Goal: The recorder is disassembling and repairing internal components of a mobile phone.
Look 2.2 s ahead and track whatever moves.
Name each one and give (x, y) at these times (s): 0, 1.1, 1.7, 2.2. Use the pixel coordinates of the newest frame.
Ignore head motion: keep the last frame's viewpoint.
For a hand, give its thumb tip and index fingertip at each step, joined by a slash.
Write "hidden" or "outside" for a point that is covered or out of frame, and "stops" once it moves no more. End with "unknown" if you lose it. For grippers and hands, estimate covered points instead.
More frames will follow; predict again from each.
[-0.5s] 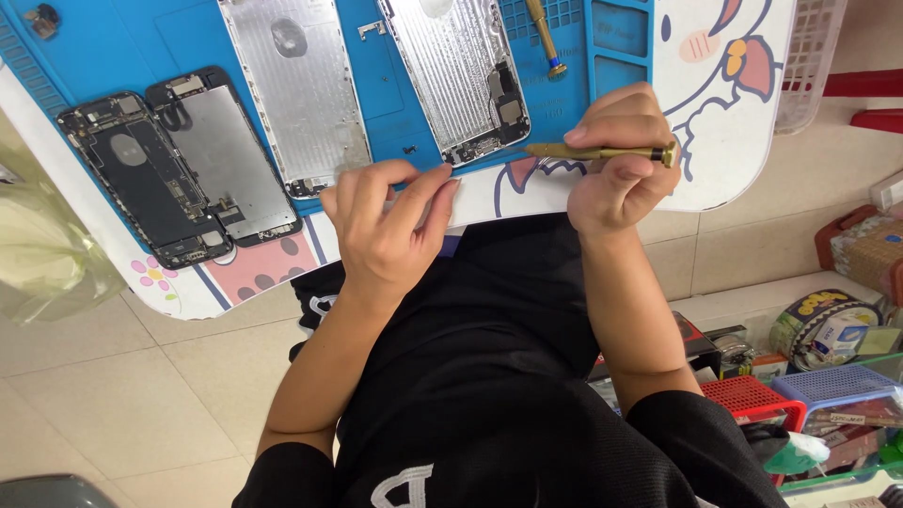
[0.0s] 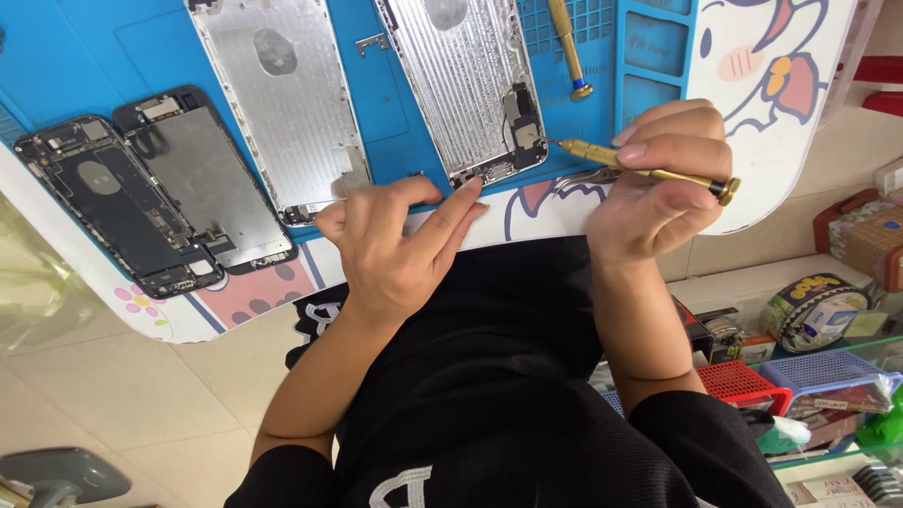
gold precision screwdriver: (645, 167) (648, 179) (631, 186) (535, 188)
silver phone housing with black speaker: (466, 82) (451, 66) (471, 101) (471, 101)
left hand: (477, 206)/(471, 181) (487, 182)/(490, 151) (499, 243)/(495, 209) (504, 257)/(496, 236)
right hand: (698, 206)/(641, 156) (723, 223)/(655, 169) (704, 237)/(642, 176) (547, 220)/(528, 167)

